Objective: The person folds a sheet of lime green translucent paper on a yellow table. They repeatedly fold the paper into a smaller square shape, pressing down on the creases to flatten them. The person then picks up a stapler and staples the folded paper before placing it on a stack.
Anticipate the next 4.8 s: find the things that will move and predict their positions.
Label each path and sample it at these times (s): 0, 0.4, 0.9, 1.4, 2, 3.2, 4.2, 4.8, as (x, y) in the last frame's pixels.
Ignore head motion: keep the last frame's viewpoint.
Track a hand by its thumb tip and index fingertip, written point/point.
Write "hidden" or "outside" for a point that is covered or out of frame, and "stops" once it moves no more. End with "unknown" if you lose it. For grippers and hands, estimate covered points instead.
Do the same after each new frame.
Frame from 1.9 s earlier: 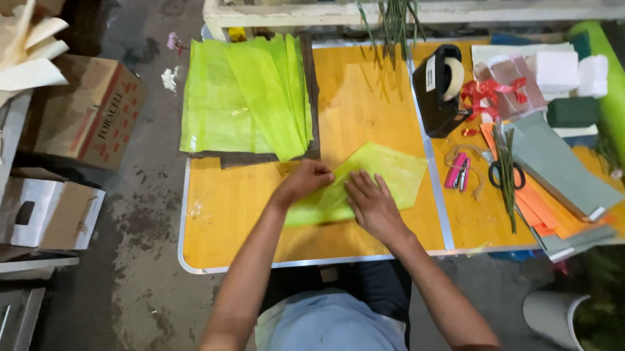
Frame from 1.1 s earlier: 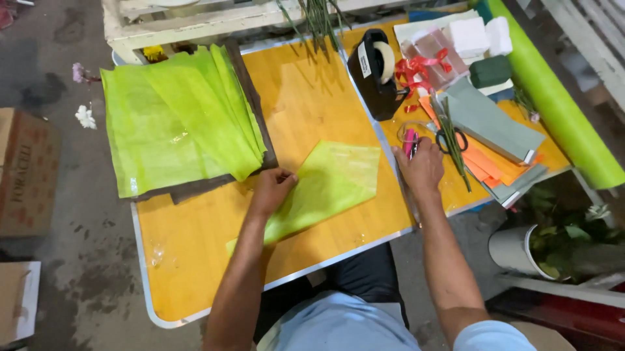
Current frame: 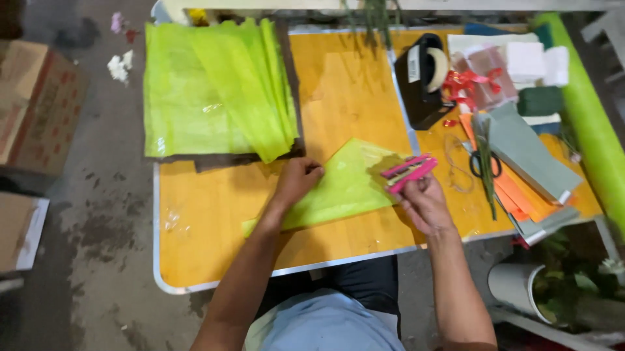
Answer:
lime green translucent paper sheet: (344, 187) (340, 192) (346, 187) (338, 163) (360, 160) (345, 168) (342, 71) (354, 73)
pink stapler: (409, 173) (336, 151) (340, 155) (437, 168) (454, 179) stops
left hand: (324, 171)/(324, 168) (325, 168)/(327, 165) (327, 168)/(328, 167) (309, 162)/(307, 151) (357, 233)/(347, 200) (343, 232)/(334, 200) (331, 217)/(321, 194) (313, 217)/(314, 215)
right hand: (406, 184)/(409, 163) (327, 174)/(324, 140) (335, 177)/(333, 157) (424, 180)/(446, 161) (345, 182)/(352, 160) (339, 199)/(339, 181) (329, 105)/(338, 83) (261, 152)/(266, 150)

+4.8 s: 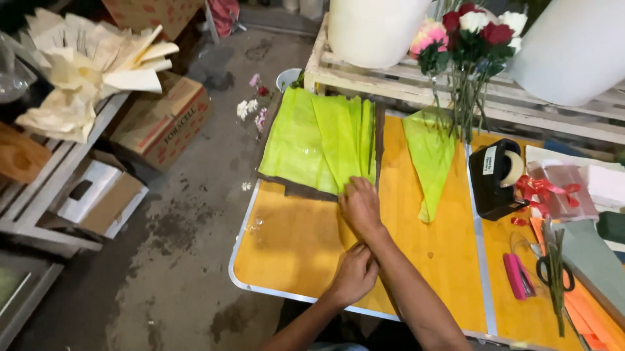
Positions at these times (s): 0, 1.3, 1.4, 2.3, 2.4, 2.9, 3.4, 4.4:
lime green translucent paper sheet: (344, 144) (397, 239) (399, 242) (408, 245) (406, 248) (425, 280) (391, 269) (367, 258)
left hand: (376, 259)/(376, 258) (347, 278)/(350, 260) (349, 281)/(353, 263) (343, 250)/(344, 249) (345, 261)/(346, 261) (333, 253)/(373, 245) (310, 248)/(326, 247) (352, 313)/(357, 282)
right hand: (343, 193)/(347, 193) (460, 309)/(459, 294) (458, 302)/(466, 284) (402, 317)/(406, 316) (409, 322)/(409, 315) outside/(400, 339) (410, 343)/(396, 330) (413, 308)/(407, 310)

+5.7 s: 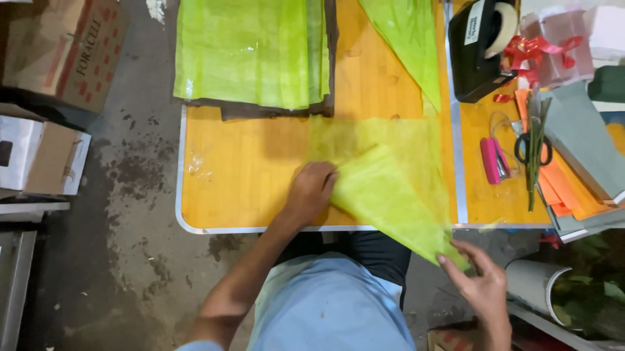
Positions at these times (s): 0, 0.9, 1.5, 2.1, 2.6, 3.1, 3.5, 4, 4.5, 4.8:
lime green translucent paper sheet: (389, 185) (359, 189) (428, 158) (414, 148) (419, 135) (422, 144) (423, 141) (434, 147) (437, 148) (437, 142)
left hand: (335, 175)/(333, 178) (326, 160)/(329, 155) (378, 120)/(386, 121) (364, 105)/(368, 105) (415, 218)/(412, 185) (619, 290)/outside (397, 117)/(396, 107) (395, 108)/(380, 106) (408, 117)/(388, 97) (400, 98)/(386, 79)
right hand: (443, 264)/(452, 245) (394, 170)/(394, 157) (470, 166)/(484, 158) (401, 188)/(419, 165) (383, 190)/(384, 178) (401, 178)/(398, 170) (419, 170)/(428, 150) (400, 225)/(427, 197) (409, 222)/(433, 204) (427, 219)/(432, 216)

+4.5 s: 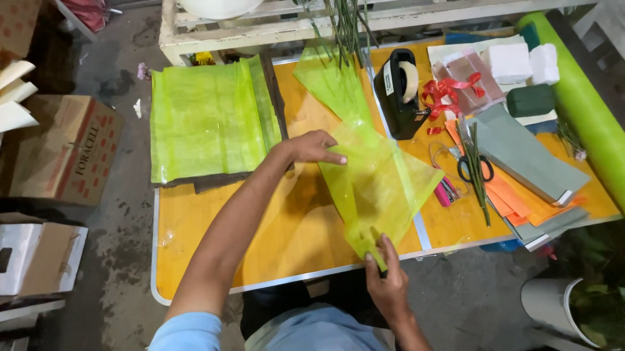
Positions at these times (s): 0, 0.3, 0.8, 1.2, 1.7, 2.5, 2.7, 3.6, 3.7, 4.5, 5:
lime green translucent paper sheet: (376, 185) (374, 180) (365, 174) (362, 175) (362, 174) (365, 171) (365, 172) (362, 174) (361, 172) (362, 170) (361, 177)
left hand: (345, 163)/(326, 150) (336, 149)/(320, 137) (333, 139)/(316, 135) (333, 144)/(321, 146) (331, 151)/(333, 144) (341, 143)/(338, 143) (358, 164)/(347, 167) (365, 182)/(357, 156) (365, 183)/(357, 156) (358, 161)/(353, 138) (339, 122)/(329, 101)
right hand: (369, 258)/(385, 237) (384, 252)/(390, 248) (365, 251)/(361, 242) (355, 255)/(369, 239) (355, 259)/(355, 250) (351, 263)/(352, 253) (350, 262)/(352, 252) (349, 258)/(354, 244) (331, 264)/(337, 239) (321, 240)/(322, 211) (324, 279)/(327, 240)

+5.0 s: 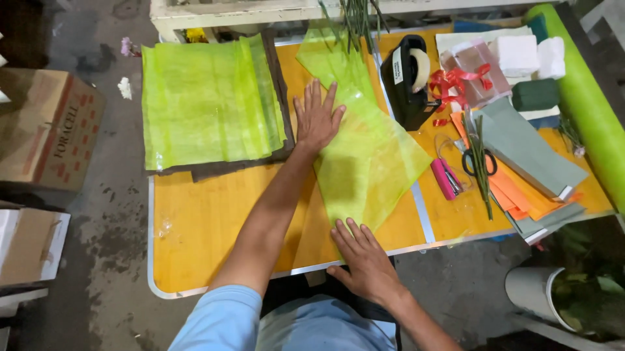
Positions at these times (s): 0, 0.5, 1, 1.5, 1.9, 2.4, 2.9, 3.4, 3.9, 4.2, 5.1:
lime green translucent paper sheet: (367, 166) (365, 161) (372, 182) (358, 198) (347, 197) (346, 196) (344, 193) (348, 198) (348, 181) (345, 183) (344, 186)
left hand: (345, 108)/(334, 84) (355, 149)/(338, 121) (353, 191)/(352, 168) (334, 209)/(340, 184) (357, 202)/(364, 175) (363, 211)/(368, 181) (357, 203)/(363, 172) (349, 194)/(357, 176) (344, 192)/(347, 178) (299, 241)/(297, 223) (286, 224)/(283, 221)
right hand: (327, 269)/(331, 229) (318, 270)/(329, 227) (278, 274)/(293, 239) (382, 268)/(377, 256) (374, 270)/(376, 261) (376, 258)/(378, 255) (387, 241)/(389, 236) (376, 266)/(372, 255) (374, 201)/(376, 202) (383, 207)/(387, 202) (369, 195)/(373, 199)

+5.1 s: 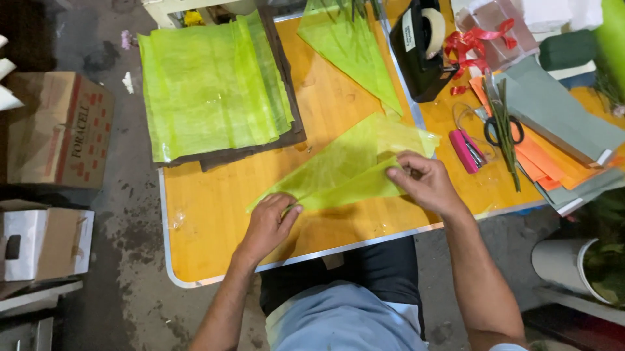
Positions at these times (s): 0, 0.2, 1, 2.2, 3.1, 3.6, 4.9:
left hand: (300, 210)/(296, 206) (299, 216)/(292, 200) (260, 206)/(258, 200) (273, 217)/(273, 214) (346, 194)/(341, 162) (361, 205)/(349, 171) (304, 227)/(302, 222)
right hand: (385, 174)/(390, 178) (385, 141)/(386, 147) (375, 125)/(383, 141) (356, 126)/(369, 135) (385, 138)/(387, 124) (372, 148)/(377, 129) (346, 134)/(348, 132)

